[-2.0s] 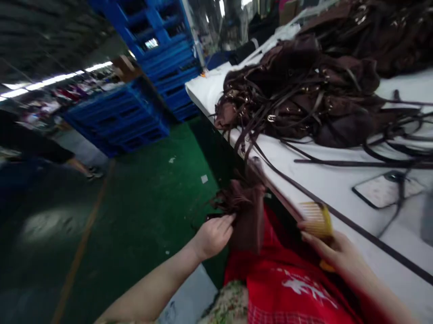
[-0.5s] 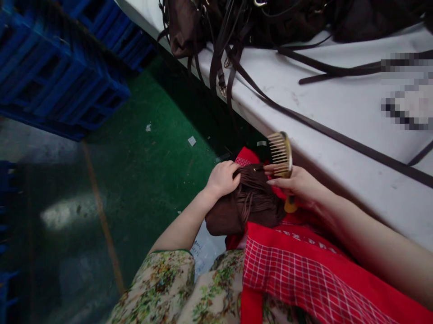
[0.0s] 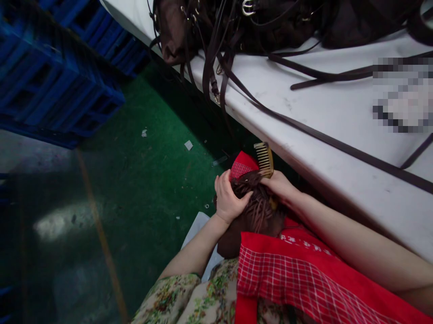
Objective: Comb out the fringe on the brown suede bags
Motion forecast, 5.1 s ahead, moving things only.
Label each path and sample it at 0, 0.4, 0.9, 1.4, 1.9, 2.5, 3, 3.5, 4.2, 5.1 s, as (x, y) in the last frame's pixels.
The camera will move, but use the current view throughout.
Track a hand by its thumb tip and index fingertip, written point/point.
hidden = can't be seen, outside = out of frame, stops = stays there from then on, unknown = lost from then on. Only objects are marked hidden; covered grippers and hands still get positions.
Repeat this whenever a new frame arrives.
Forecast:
brown fringed suede bag: (252, 214) (252, 211) (252, 215) (247, 209) (243, 217) (224, 226) (239, 224) (243, 220) (248, 227) (247, 225)
yellow wide-tooth comb: (266, 166) (274, 167) (243, 171) (259, 160) (260, 167) (267, 166) (268, 167) (272, 167) (257, 188) (280, 176)
left hand: (251, 193)/(231, 172) (229, 187)/(229, 181) (237, 187)/(235, 184) (223, 190)/(225, 181) (223, 178)/(224, 174) (251, 181)/(253, 191) (252, 222)/(263, 225) (257, 202)/(258, 207) (280, 207)/(272, 224) (263, 205)/(254, 219)
right hand: (255, 183)/(258, 180) (260, 176)/(261, 180) (252, 186)/(246, 179) (251, 176)/(255, 178) (253, 190)/(249, 188) (254, 201)/(258, 200) (256, 185)/(260, 185) (277, 184)/(277, 181) (267, 201)/(269, 196) (286, 181)/(287, 194)

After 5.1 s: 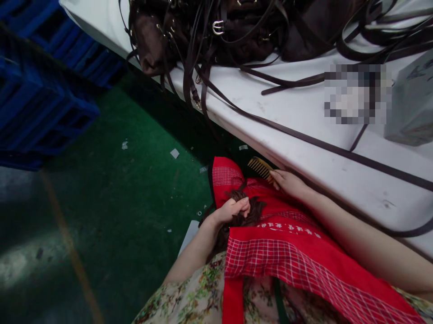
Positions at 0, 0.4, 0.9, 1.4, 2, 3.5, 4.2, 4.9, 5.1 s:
brown fringed suede bag: (238, 218) (230, 216) (232, 216) (236, 219) (234, 213) (242, 206) (240, 209) (236, 203) (236, 204)
yellow wide-tooth comb: (262, 170) (242, 187) (246, 181) (245, 192) hidden hidden (254, 179) (252, 180) (268, 180)
left hand: (250, 197)/(243, 212) (264, 207)/(258, 220) (269, 206)/(268, 210) (265, 205)/(262, 213) (277, 220)/(270, 224) (258, 200)/(259, 211) (261, 194)/(256, 207) (263, 191)/(258, 209) (262, 195)/(257, 210)
right hand: (268, 174)/(270, 186) (256, 195)/(255, 195) (258, 187)/(261, 190) (258, 191)/(264, 197) (268, 179)/(272, 186) unknown

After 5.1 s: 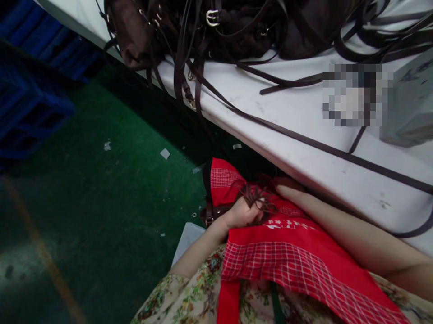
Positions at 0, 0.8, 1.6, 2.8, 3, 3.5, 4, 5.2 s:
brown fringed suede bag: (238, 209) (240, 210) (241, 209) (233, 214) (232, 216) (232, 207) (240, 214) (226, 208)
yellow wide-tooth comb: (267, 180) (253, 184) (271, 171) (230, 180) (243, 186) (251, 182) (265, 182) (248, 180)
left hand: (265, 199)/(260, 214) (263, 200)/(259, 215) (240, 179)/(242, 187) (214, 176)/(216, 179) (208, 171)/(211, 180) (229, 168)/(228, 172) (262, 187)/(265, 188) (263, 198)/(260, 213)
right hand: (267, 179)/(271, 186) (265, 192)/(269, 194) (267, 196)/(265, 185) (251, 193)/(235, 192) (266, 212)/(241, 195) (267, 200)/(260, 196) (278, 205)/(275, 201) (263, 187)/(261, 186)

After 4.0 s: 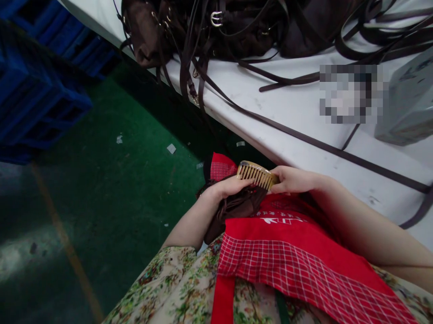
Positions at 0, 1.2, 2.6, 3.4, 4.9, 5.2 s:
brown fringed suede bag: (233, 205) (220, 197) (224, 193) (221, 190) (236, 199) (234, 198)
yellow wide-tooth comb: (257, 176) (245, 175) hidden (253, 170) (243, 160) (246, 190)
left hand: (256, 181)/(259, 183) (254, 189)/(251, 204) (263, 199)/(257, 206) (259, 187)/(252, 204) (223, 201)/(226, 184) (236, 198)/(227, 181)
right hand: (267, 196)/(266, 194) (258, 182)/(257, 182) unknown

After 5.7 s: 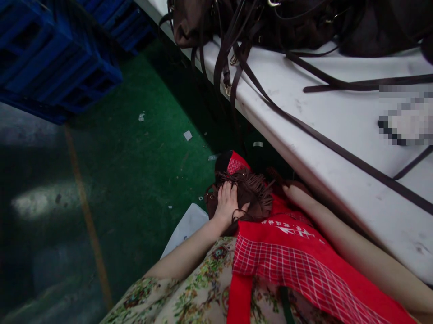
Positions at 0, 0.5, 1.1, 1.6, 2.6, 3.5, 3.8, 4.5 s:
yellow wide-tooth comb: (276, 177) (270, 168) (255, 192) (265, 172) (258, 187) (253, 189) (278, 176) (269, 173)
left hand: (246, 205)/(235, 186) (267, 180)/(271, 187) (225, 162)/(236, 162) unknown
right hand: (281, 184)/(280, 190) (279, 179)/(275, 180) (272, 200)/(264, 195) (274, 183)/(270, 181) (271, 199)/(265, 191) (271, 199)/(263, 191) (278, 180)/(279, 186) (284, 182)/(281, 183)

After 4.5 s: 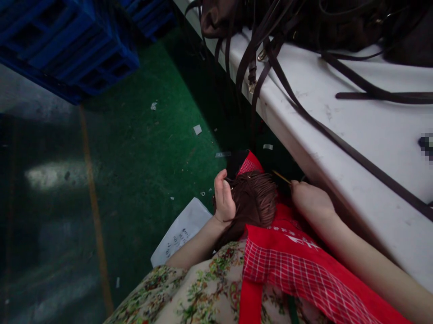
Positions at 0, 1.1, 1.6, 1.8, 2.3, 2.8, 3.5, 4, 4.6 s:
brown fringed suede bag: (249, 203) (252, 207) (246, 209) (246, 210) (244, 204) (231, 196) (248, 206) (243, 210) (251, 208)
yellow wide-tooth comb: (283, 178) (280, 172) (279, 168) (280, 173) (248, 162) (287, 170) (284, 206) (270, 221) (273, 220)
left hand: (224, 183)/(227, 172) (262, 233)/(259, 209) (271, 168)/(271, 171) (283, 193)/(280, 196) (287, 237)/(287, 223) (190, 218)/(210, 216) (263, 166)/(262, 168) (277, 205)/(262, 198) (299, 195)/(288, 194)
right hand: (299, 189)/(294, 190) (289, 180)/(290, 186) (286, 181)/(283, 176) (284, 180)/(282, 186) (250, 180)/(255, 174) (271, 195)/(270, 192) (285, 225)/(285, 225) (282, 233)/(279, 226) (288, 233)/(283, 224)

